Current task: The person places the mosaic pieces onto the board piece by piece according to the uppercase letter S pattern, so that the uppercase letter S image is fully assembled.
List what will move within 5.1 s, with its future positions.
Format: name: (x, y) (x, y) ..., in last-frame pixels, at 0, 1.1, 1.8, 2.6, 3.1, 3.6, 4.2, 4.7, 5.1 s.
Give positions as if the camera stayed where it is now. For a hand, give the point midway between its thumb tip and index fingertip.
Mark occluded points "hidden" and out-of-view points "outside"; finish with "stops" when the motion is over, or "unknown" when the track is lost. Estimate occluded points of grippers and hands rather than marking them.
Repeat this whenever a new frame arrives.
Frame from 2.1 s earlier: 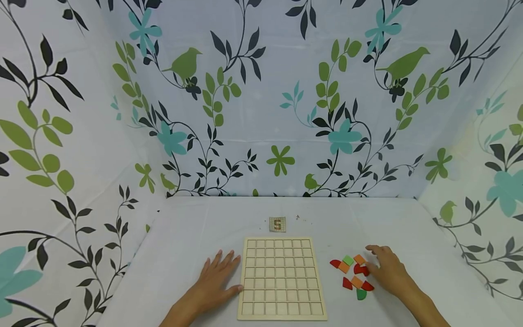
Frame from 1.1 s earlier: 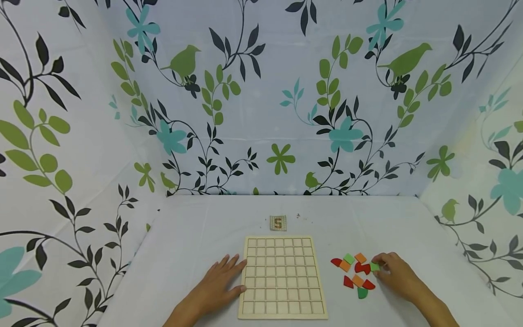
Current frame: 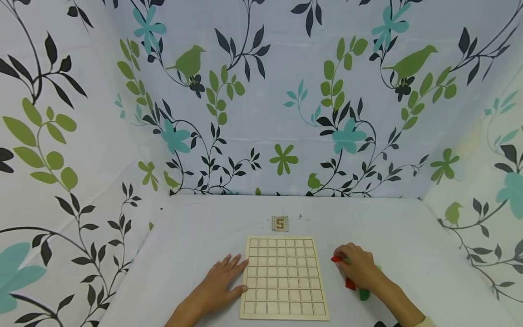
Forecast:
red quarter-circle mosaic piece: (336, 259) (331, 248) (302, 244) (291, 250) stops
orange square mosaic piece: (347, 267) (347, 267) (347, 267) (347, 267) (347, 267) (345, 265) (344, 264) (335, 254) (332, 251)
right hand: (329, 260) (324, 250) (294, 247) (285, 254) (287, 255) (323, 255) (337, 263) (328, 254) (325, 252)

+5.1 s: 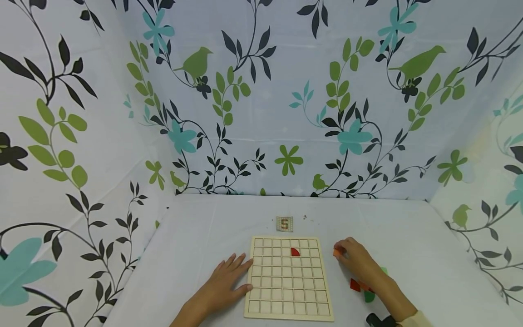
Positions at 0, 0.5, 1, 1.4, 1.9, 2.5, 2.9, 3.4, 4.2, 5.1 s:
orange square mosaic piece: (337, 253) (332, 246) (312, 239) (290, 245) (286, 251) stops
right hand: (330, 253) (324, 246) (305, 238) (283, 244) (278, 253) (278, 254) (280, 254) (285, 253) (358, 260) (354, 268)

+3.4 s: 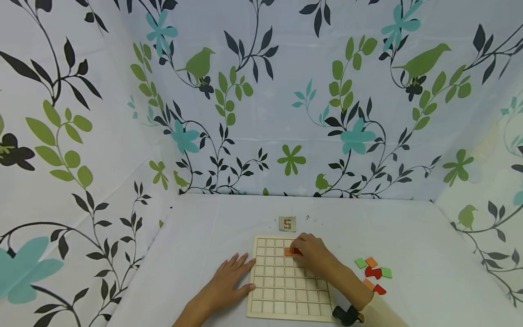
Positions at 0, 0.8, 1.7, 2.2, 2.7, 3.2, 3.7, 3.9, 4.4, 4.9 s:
red quarter-circle mosaic piece: (369, 272) (369, 272) (365, 268) (359, 266) (351, 266) (350, 266) (343, 260) (338, 255) (332, 243) (306, 237)
right hand: (287, 253) (362, 261) (357, 269) (351, 268) (341, 266) (341, 267) (336, 262) (331, 257) (325, 244) (299, 239)

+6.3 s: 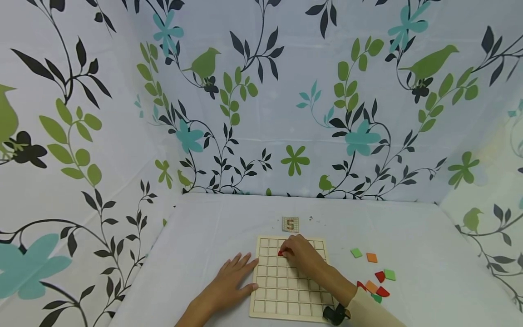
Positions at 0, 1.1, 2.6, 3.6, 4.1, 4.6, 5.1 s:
light green square mosaic piece: (356, 253) (356, 253) (348, 249) (323, 239) (287, 258) (282, 261) (281, 261)
right hand: (277, 252) (276, 253) (341, 249) (317, 239) (281, 259) (277, 266) (281, 263)

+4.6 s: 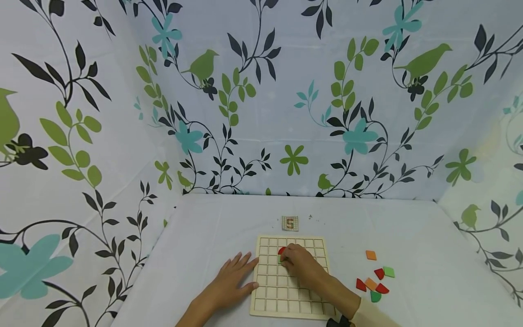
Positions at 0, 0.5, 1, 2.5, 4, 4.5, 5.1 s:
red quarter-circle mosaic piece: (379, 273) (379, 273) (379, 273) (379, 273) (363, 267) (346, 258) (307, 251)
right hand: (277, 264) (281, 262) (326, 252) (384, 271) (355, 268) (337, 260) (299, 254)

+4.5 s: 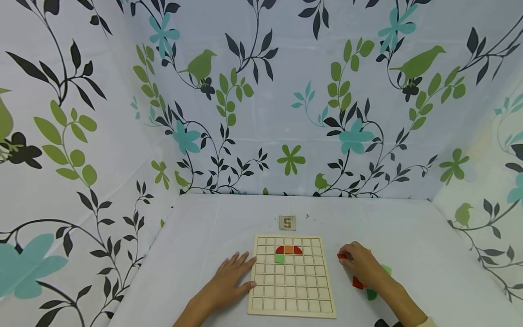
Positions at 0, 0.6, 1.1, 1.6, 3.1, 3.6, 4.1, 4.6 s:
red quarter-circle mosaic piece: (342, 256) (304, 250) (277, 265) stops
orange square mosaic piece: (367, 253) (367, 253) (367, 253) (367, 253) (367, 253) (367, 253) (364, 252) (349, 247)
right hand: (334, 259) (296, 253) (271, 270) (272, 271) (351, 247) (358, 252) (354, 252) (340, 247)

